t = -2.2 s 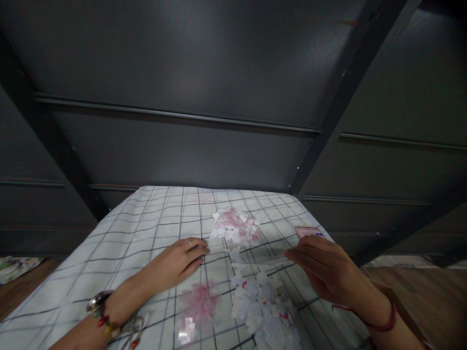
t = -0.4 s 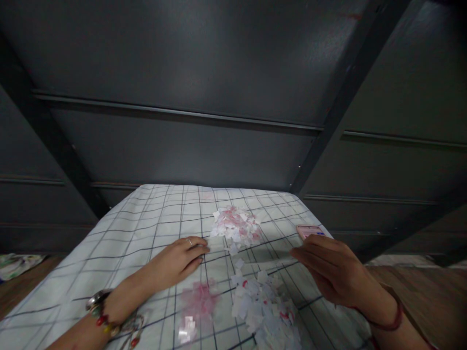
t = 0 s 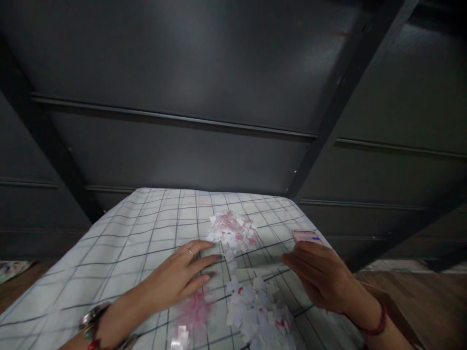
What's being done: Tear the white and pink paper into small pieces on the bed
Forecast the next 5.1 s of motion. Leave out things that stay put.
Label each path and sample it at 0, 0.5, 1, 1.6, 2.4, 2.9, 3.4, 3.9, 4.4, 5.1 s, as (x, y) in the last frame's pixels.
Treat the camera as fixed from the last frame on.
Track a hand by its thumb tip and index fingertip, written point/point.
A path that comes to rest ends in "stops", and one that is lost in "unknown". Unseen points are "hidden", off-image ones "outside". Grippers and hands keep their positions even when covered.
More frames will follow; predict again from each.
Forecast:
left hand: (208, 275)/(222, 261) (214, 290)/(234, 275) (215, 288)/(237, 277) (210, 277)/(225, 266) (203, 260)/(209, 253) (202, 259)/(209, 253) stops
right hand: (300, 265)/(280, 264) (302, 263)/(279, 259) (301, 261)/(278, 257) (296, 261)/(274, 258) (294, 265)/(276, 265) (295, 255)/(276, 257) (298, 263)/(278, 266) stops

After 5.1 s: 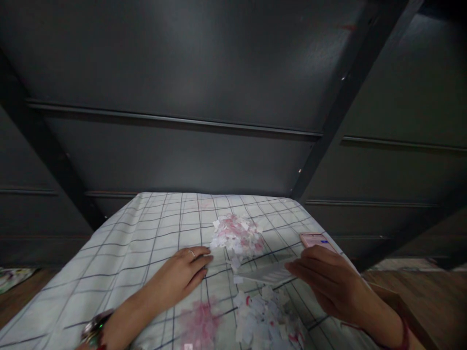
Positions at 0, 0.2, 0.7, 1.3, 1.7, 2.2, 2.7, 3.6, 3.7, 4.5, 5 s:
gray slotted plastic card: (270, 273) (277, 285) (275, 280) (273, 276) (270, 267) (264, 276) (269, 294) (269, 295) (270, 295) (263, 270) (267, 269)
left hand: (204, 270)/(216, 262) (205, 270)/(215, 262) (205, 270)/(214, 262) (205, 270)/(215, 262) (205, 270)/(215, 263) (205, 270)/(215, 262) (205, 271)/(215, 262) (199, 266)/(204, 248) (195, 265)/(199, 243) stops
right hand: (312, 273)/(287, 272) (317, 277)/(291, 275) (320, 282)/(294, 275) (310, 274)/(289, 274) (307, 273)/(285, 271) (297, 288)/(278, 280) (312, 296)/(287, 294) (313, 296)/(288, 295) (310, 292)/(288, 296) (297, 269)/(278, 268) (310, 270)/(283, 268)

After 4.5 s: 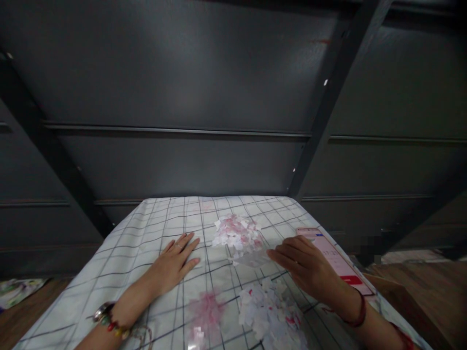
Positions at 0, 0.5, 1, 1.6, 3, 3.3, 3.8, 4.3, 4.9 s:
gray slotted plastic card: (257, 258) (261, 257) (263, 260) (265, 268) (265, 263) (266, 262) (267, 255) (260, 253) (264, 252)
right hand: (285, 254)/(270, 255) (297, 255)/(275, 255) (299, 256)/(277, 256) (294, 262)/(277, 263) (297, 258)/(276, 260) (298, 253)/(279, 256) (301, 251)/(281, 253) (293, 252)/(275, 253) (297, 250)/(277, 249)

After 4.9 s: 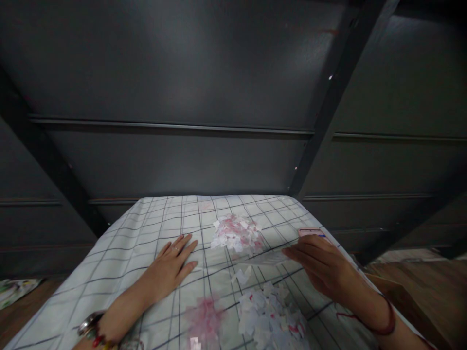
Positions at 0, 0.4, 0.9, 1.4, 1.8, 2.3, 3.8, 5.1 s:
gray slotted plastic card: (266, 258) (265, 263) (269, 274) (261, 260) (260, 259) (253, 251) (272, 248) (269, 250)
left hand: (195, 263)/(196, 243) (196, 263)/(197, 243) (195, 263)/(197, 243) (194, 263)/(196, 243) (195, 264)/(196, 243) (194, 264)/(197, 243) (195, 264)/(197, 244) (202, 272)/(212, 266)
right hand: (302, 255)/(280, 255) (295, 258)/(279, 261) (295, 260)/(282, 269) (295, 258)/(274, 257) (298, 260)/(273, 258) (288, 261)/(264, 252) (312, 251)/(286, 243) (310, 256)/(283, 250)

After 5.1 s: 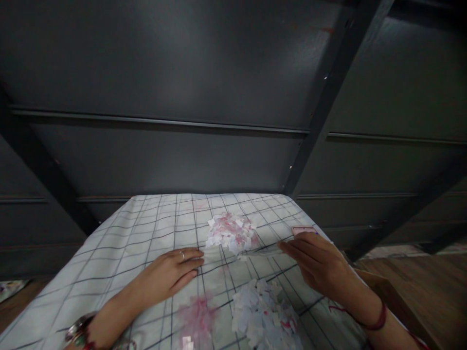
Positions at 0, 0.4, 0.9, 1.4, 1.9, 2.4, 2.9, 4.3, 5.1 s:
gray slotted plastic card: (263, 249) (267, 247) (266, 245) (264, 253) (265, 252) (267, 252) (262, 259) (250, 263) (251, 275)
right hand: (304, 254)/(277, 249) (305, 251)/(281, 245) (302, 251)/(278, 244) (301, 257)/(278, 255) (301, 254)/(278, 253) (304, 257)/(280, 255) (297, 260)/(277, 259) (280, 271)/(259, 266) (285, 282)/(264, 275)

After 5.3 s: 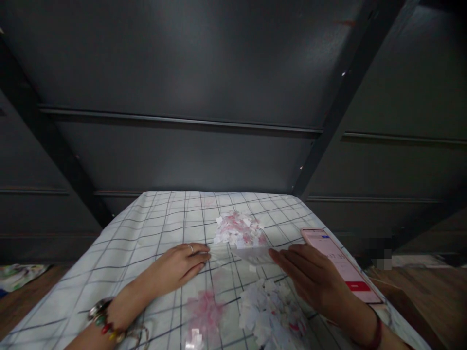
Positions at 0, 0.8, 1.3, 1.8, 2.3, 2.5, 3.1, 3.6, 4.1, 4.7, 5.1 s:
gray slotted plastic card: (259, 253) (249, 264) (247, 259) (239, 280) (270, 243) (269, 242) (268, 253) (270, 254) (275, 256) (258, 279) (255, 273)
left hand: (202, 265)/(212, 261) (197, 263)/(204, 240) (196, 262)/(202, 240) (188, 251)/(191, 230) (199, 265)/(210, 246) (201, 270)/(214, 252) (201, 270)/(212, 253) (201, 271)/(211, 256) stops
right hand: (294, 267)/(270, 257) (280, 288)/(255, 274) (285, 278)/(261, 265) (277, 306)/(250, 288) (306, 245)/(284, 237) (300, 247)/(280, 243) (303, 252)/(282, 254) (311, 258)/(285, 255) (321, 265)/(291, 259) (286, 286)/(274, 282) (283, 286)/(271, 282)

